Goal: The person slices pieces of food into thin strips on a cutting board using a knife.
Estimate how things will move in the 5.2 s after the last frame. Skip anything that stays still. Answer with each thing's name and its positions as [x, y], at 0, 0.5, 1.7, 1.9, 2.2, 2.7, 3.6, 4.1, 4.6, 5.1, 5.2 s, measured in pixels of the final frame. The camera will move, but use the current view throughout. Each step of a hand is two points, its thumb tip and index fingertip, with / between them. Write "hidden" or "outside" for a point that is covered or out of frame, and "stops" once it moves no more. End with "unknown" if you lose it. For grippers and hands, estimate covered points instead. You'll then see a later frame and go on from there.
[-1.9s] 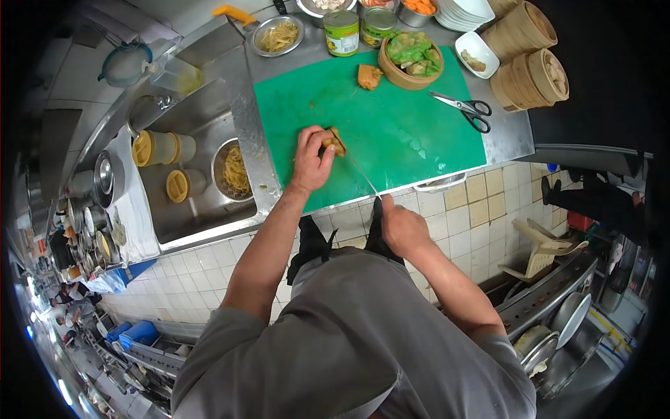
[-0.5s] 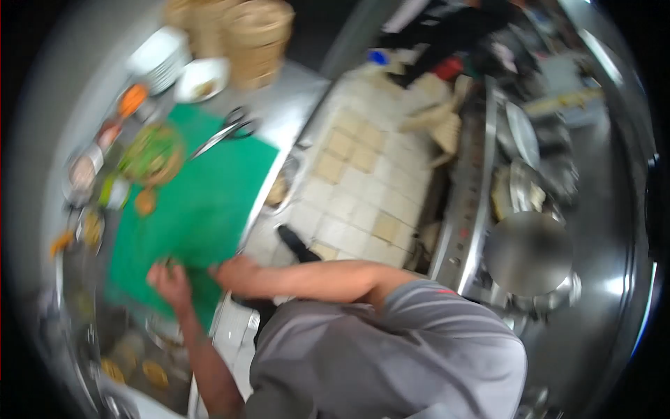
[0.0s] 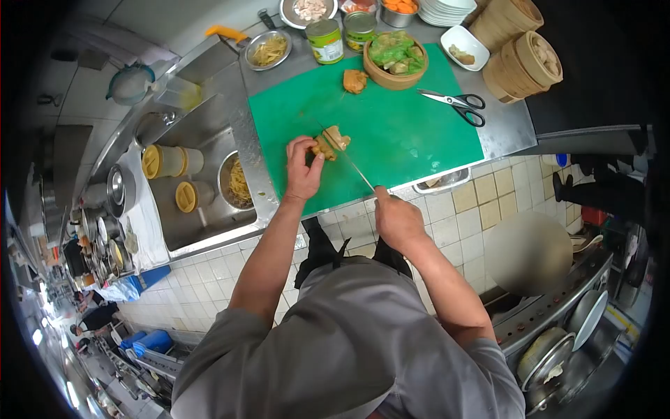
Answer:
kitchen knife with black handle: [362, 176] [361, 186] [345, 172] [362, 191] [336, 159] [340, 161] [349, 182] [337, 166] [334, 162] [350, 167] [357, 180]
right hand: [384, 206]/[383, 197] [394, 225]/[391, 212] [368, 198]/[365, 187] [388, 224]/[386, 214] [364, 192]/[362, 184] [369, 190]/[368, 183] [374, 214]/[371, 202] [363, 199]/[360, 188] [360, 190]/[358, 182] [376, 207]/[376, 197] [382, 215]/[382, 205]

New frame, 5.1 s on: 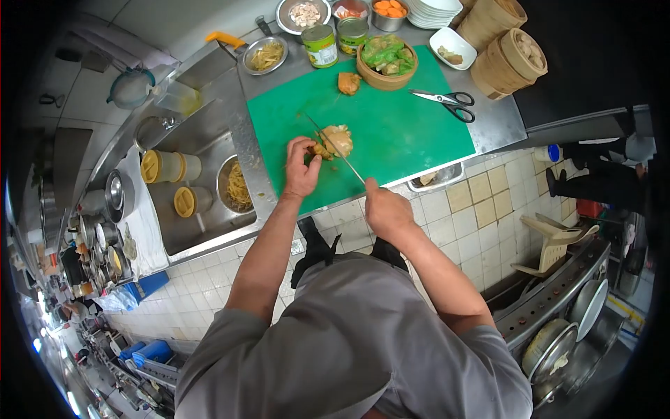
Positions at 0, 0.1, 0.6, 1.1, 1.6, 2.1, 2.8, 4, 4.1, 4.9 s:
kitchen knife with black handle: [348, 162] [355, 174] [356, 188] [353, 187] [348, 181] [339, 163] [354, 190] [342, 171] [342, 170] [352, 186]
right hand: [373, 200]/[374, 190] [380, 207]/[379, 198] [381, 218]/[381, 209] [377, 215]/[374, 207] [370, 208]/[368, 198] [363, 193]/[364, 186] [378, 218]/[376, 209] [366, 199]/[366, 192] [366, 197]/[366, 191] [382, 222]/[380, 211]

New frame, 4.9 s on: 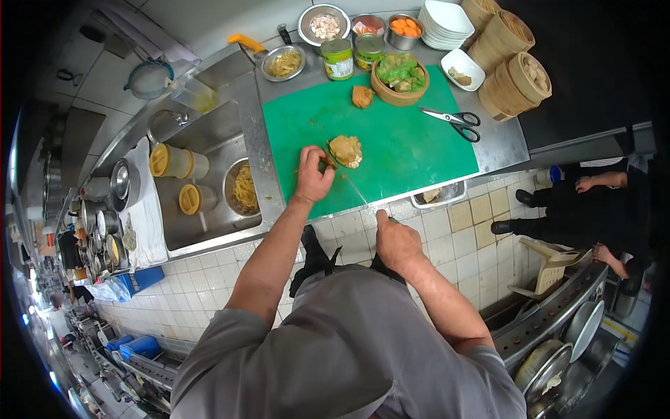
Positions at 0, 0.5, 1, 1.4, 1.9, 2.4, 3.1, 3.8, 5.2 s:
kitchen knife with black handle: [360, 195] [346, 177] [352, 189] [344, 176] [357, 177] [367, 191] [353, 201] [346, 205] [386, 232]
chunk of brown pickled vegetable: [327, 159] [327, 159] [325, 158] [330, 160] [331, 159] [323, 182] [322, 188] stops
left hand: [328, 164]/[322, 151] [328, 163]/[324, 151] [328, 164]/[324, 152] [328, 164]/[326, 150] [328, 165]/[324, 150] [327, 186]/[322, 176] [314, 181]/[301, 162] [314, 187]/[294, 161] [324, 194]/[327, 176]
right hand: [386, 231]/[385, 221] [369, 211]/[368, 201] [372, 218]/[370, 208] [368, 203]/[366, 196] [380, 209]/[381, 204] [388, 226]/[392, 223] [369, 226]/[366, 203] [364, 231]/[360, 206] [415, 251]/[404, 228]

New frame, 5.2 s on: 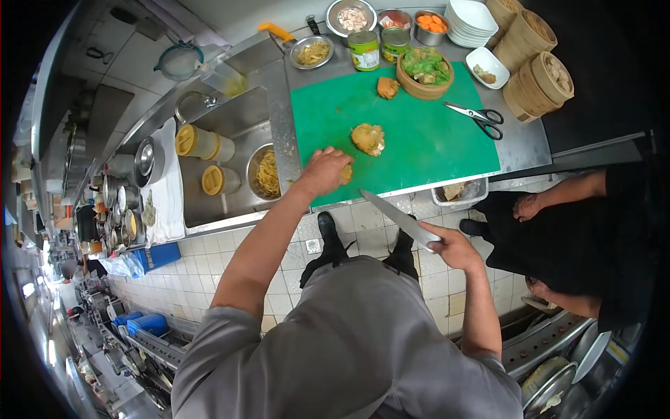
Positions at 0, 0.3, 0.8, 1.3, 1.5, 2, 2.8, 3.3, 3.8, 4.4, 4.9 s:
kitchen knife with black handle: [403, 221] [431, 199] [405, 199] [375, 187] [375, 190] [366, 183] [359, 190] [369, 216] [431, 196] [441, 186] [427, 182]
chunk of brown pickled vegetable: [344, 173] [350, 169] [331, 157] [345, 169] [344, 170] [344, 169] [345, 168] [344, 168] [347, 173] [365, 133] hidden
left hand: [344, 179]/[349, 162] [345, 177]/[346, 165] [321, 163]/[320, 148] [340, 166]/[328, 152] [340, 171]/[327, 153] [342, 171]/[325, 148] [340, 170]/[325, 147] [339, 166]/[330, 141] [341, 178]/[341, 160] [372, 140]/[359, 114] [369, 158]/[372, 135]
right hand: [431, 243]/[421, 219] [447, 235]/[447, 209] [426, 231]/[424, 206] [396, 220]/[393, 198] [393, 220]/[389, 196] [381, 207]/[378, 183] [374, 214]/[371, 190] [394, 240]/[386, 216] [441, 233]/[444, 207] [446, 227]/[454, 203] [436, 220]/[441, 196]

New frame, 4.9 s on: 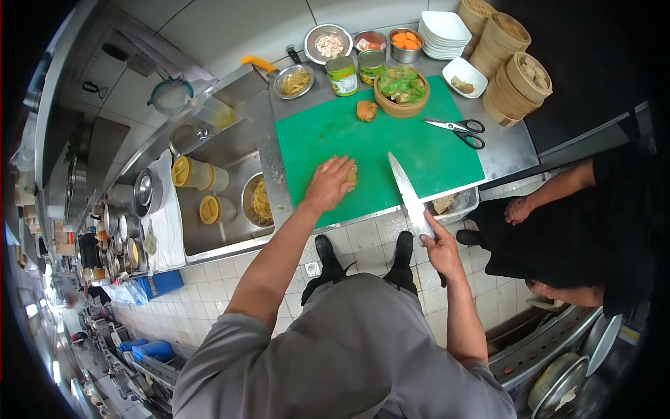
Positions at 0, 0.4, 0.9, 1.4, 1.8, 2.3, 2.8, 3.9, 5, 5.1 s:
kitchen knife with black handle: [410, 199] [404, 191] [402, 197] [398, 201] [396, 196] [365, 177] [352, 160] [341, 163] [332, 160] [337, 166]
left hand: [352, 182]/[353, 160] [356, 185]/[349, 154] [325, 184]/[317, 158] [313, 202]/[307, 196] [304, 209]/[302, 208] [318, 180]/[325, 165] [338, 171]/[342, 165] [331, 178]/[336, 168] [331, 174]/[331, 167] [331, 176]/[332, 171]
right hand: [422, 236]/[425, 211] [417, 230]/[419, 204] [418, 234]/[418, 209] [416, 235]/[417, 208] [414, 230]/[415, 207] [383, 202]/[378, 190] [380, 178]/[377, 172] [373, 181]/[373, 178] [359, 179]/[359, 175] [366, 189]/[367, 184]

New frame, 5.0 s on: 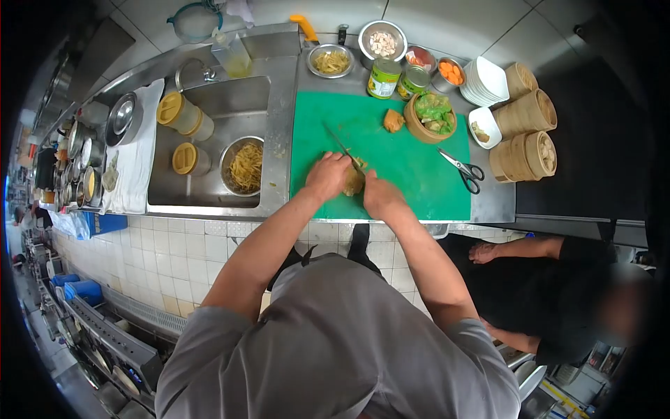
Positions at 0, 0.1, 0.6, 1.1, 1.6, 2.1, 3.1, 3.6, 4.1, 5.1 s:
kitchen knife with black handle: [352, 158] [355, 166] [353, 162] [354, 165] [353, 172] [350, 167] [347, 171] [343, 174] [340, 168] [335, 165]
left hand: [344, 170]/[347, 164] [342, 173]/[345, 168] [327, 174]/[340, 165] [332, 176]/[346, 167] [328, 178]/[346, 168] [330, 179]/[345, 170] [327, 177]/[336, 169] [327, 176]/[336, 170] [318, 178]/[332, 168] [318, 178]/[330, 169]
right hand: [373, 187]/[372, 182] [377, 199]/[377, 194] [373, 189]/[375, 183] [376, 195]/[374, 188] [374, 204]/[374, 198] [367, 198]/[366, 191] [362, 196]/[363, 189] [360, 205]/[362, 197] [357, 195]/[361, 189] [352, 192]/[353, 188]

